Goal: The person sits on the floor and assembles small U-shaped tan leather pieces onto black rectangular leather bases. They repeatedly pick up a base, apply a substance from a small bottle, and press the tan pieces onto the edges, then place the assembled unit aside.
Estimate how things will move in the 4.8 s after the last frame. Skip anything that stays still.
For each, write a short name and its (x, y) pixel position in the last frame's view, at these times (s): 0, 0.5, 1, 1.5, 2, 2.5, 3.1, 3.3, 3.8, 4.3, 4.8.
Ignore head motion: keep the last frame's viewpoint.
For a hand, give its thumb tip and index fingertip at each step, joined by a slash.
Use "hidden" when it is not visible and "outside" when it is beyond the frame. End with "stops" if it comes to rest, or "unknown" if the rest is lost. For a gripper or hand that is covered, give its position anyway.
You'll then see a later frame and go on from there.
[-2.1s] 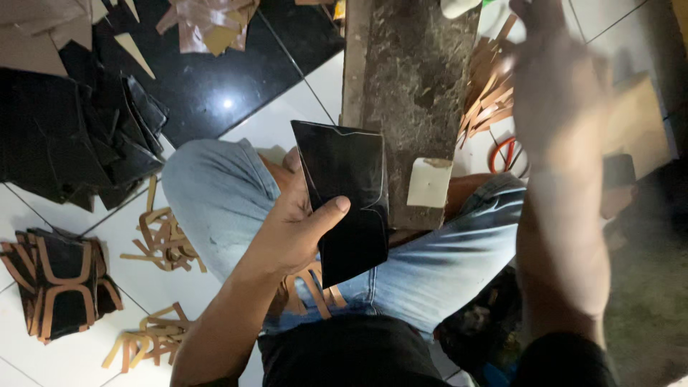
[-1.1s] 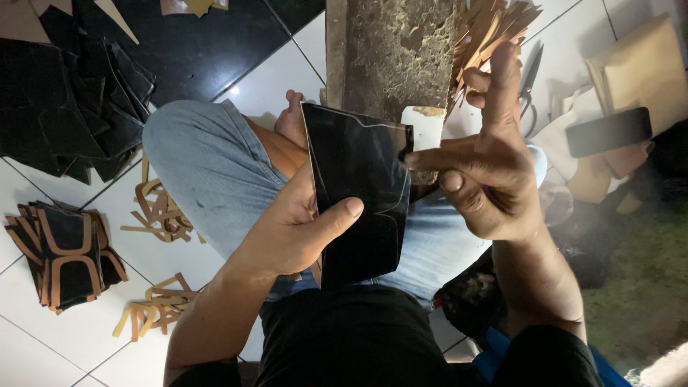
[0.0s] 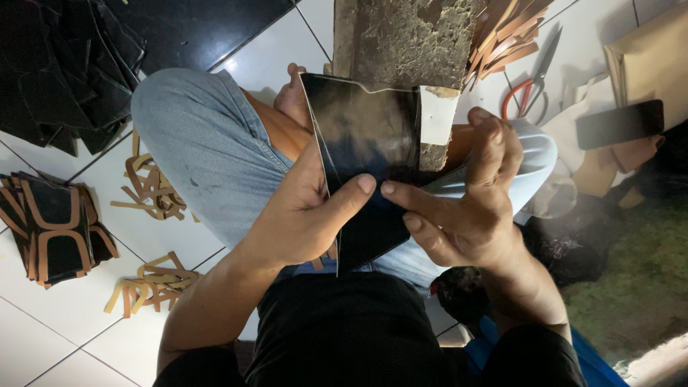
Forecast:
black leather base panel: (368, 163) (360, 154) (338, 129) (304, 80) (299, 55) (348, 76) (348, 112) (348, 115) (369, 135) (340, 143) (333, 106)
left hand: (368, 182)/(375, 132) (356, 167)/(358, 118) (325, 119)/(315, 74) (326, 130)/(290, 49) (323, 107)/(299, 37) (350, 155)/(310, 45) (349, 184)/(302, 72) (349, 185)/(312, 80) (285, 160)/(313, 107) (331, 192)/(336, 141) (334, 154)/(308, 72)
right hand: (411, 210)/(395, 188) (415, 204)/(403, 187) (454, 155)/(447, 152) outside outside (434, 130)/(405, 118) (429, 213)/(405, 196) (429, 245)/(403, 222) (446, 190)/(522, 119) outside outside

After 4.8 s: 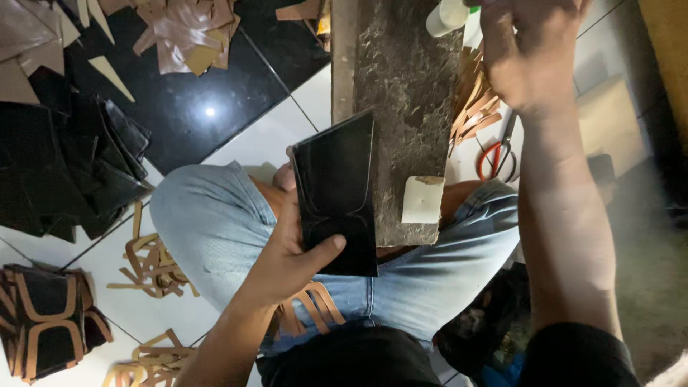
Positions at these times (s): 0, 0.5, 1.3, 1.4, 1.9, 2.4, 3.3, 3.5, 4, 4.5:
black leather base panel: (338, 200) (355, 212) (376, 230) (378, 229) (384, 226) (380, 221) (346, 209) (345, 205) (379, 173) (380, 166)
left hand: (342, 244)/(313, 170) (362, 280)/(344, 194) (383, 314)/(380, 239) (384, 313)/(381, 238) (387, 307)/(376, 227) (385, 305)/(369, 230) (368, 276)/(324, 196) (365, 270)/(324, 190) (392, 237)/(351, 172) (223, 301)/(214, 298)
right hand: (484, 28)/(473, 28) (492, 199)/(458, 188) (470, 280)/(440, 248) (464, 288)/(435, 257) (427, 298)/(409, 271) (429, 304)/(410, 275) (434, 347)/(421, 319) (424, 346)/(415, 314) (510, 278)/(496, 241) (424, 287)/(456, 274)

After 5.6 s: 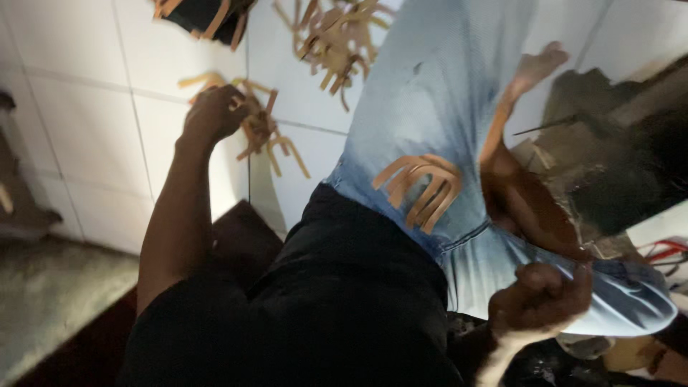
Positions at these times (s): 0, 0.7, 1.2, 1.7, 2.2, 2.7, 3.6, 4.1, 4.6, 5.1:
long U-shaped tan leather strip: hidden (261, 132) (385, 178) outside outside outside (684, 202) outside outside outside
left hand: (249, 111)/(243, 102) (283, 142)/(279, 141) (511, 225)/(517, 207) (676, 366)/outside outside outside (676, 171)/(669, 162) (652, 222)/outside (639, 226)/(685, 203) (649, 219)/(681, 201)
right hand: (538, 276)/(580, 262) (516, 256)/(548, 245) (569, 307)/outside (671, 342)/outside outside outside outside outside outside outside

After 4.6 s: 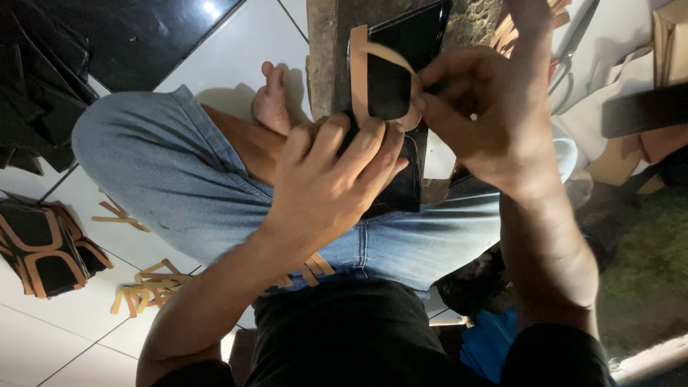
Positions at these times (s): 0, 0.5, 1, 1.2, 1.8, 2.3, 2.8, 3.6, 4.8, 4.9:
long U-shaped tan leather strip: (392, 118) (392, 118) (390, 115) (388, 111) (389, 108) (386, 109) (385, 108) stops
left hand: (398, 163)/(393, 130) (399, 151)/(391, 129) (403, 149)/(397, 127) (405, 149)/(395, 124) (401, 160)/(398, 141) (418, 152)/(402, 130) (422, 146)/(402, 123) (348, 33)/(324, 5) (350, 20)/(330, 4) (342, 33)/(326, 10)
right hand: (425, 97)/outside (430, 73)/outside (434, 56)/(467, 22) (431, 36)/(450, 20) outside/(443, 6) outside (460, 25)/outside (367, 117)/(403, 40) (363, 117)/(368, 56) (375, 115)/(385, 53)

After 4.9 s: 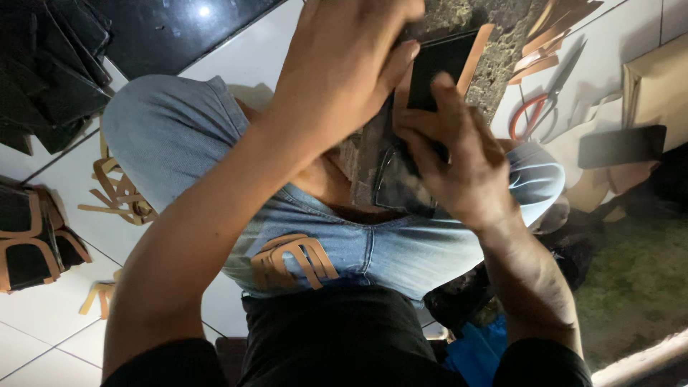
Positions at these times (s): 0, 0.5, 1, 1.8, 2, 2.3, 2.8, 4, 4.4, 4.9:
long U-shaped tan leather strip: (423, 121) (433, 129) (438, 122) (447, 111) stops
left hand: (405, 56)/(396, 35) (402, 167)/(400, 127) (364, 162)/(360, 127) (95, 181)/(78, 178) (65, 178)/(65, 176) (56, 195)/(61, 189) (87, 176)/(38, 164) (280, 286)/(271, 240) (417, 292)/(440, 243) (442, 295)/(456, 258)
right hand: (415, 131)/(457, 76) (453, 158)/(494, 124) (434, 147)/(464, 116) (568, 192)/(570, 195) (583, 200)/(573, 205) (569, 229)/(561, 212) (569, 227)/(568, 208) (396, 286)/(449, 260) (476, 271)/(538, 227) (472, 265)/(521, 210)

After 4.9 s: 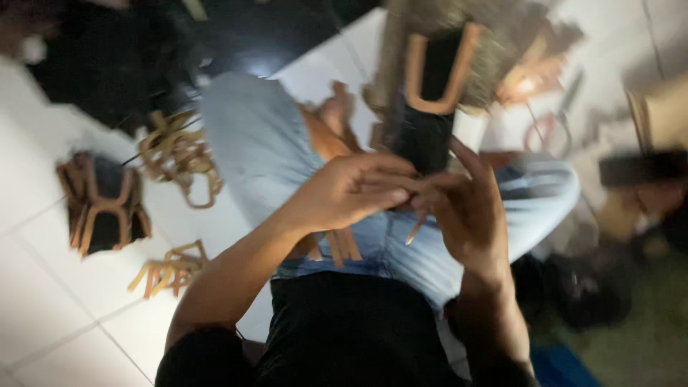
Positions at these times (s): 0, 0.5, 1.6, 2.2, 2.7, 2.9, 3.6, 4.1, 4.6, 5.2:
short U-shaped tan leather strip: (414, 187) (305, 67) (287, 51) stops
short U-shaped tan leather strip: hidden hidden (140, 148) (120, 150) (141, 154) (160, 125) (412, 160) (408, 130) (407, 125) (407, 124)
left hand: (403, 194)/(414, 176) (289, 67)/(300, 64) (154, 164)/(149, 157) (126, 171)/(119, 159) (130, 178)/(125, 171) (164, 125)/(152, 87) (399, 171)/(407, 140) (392, 134)/(390, 124) (394, 127)/(386, 120) (395, 122)/(384, 112)
right hand: (434, 195)/(457, 143) (448, 199)/(459, 163) (522, 187)/(541, 165) (509, 198)/(504, 194) (456, 189)/(447, 178) (452, 192)/(446, 181) (436, 173)/(477, 130) (428, 143)/(461, 105) (424, 140)/(458, 105) (430, 142)/(463, 105)

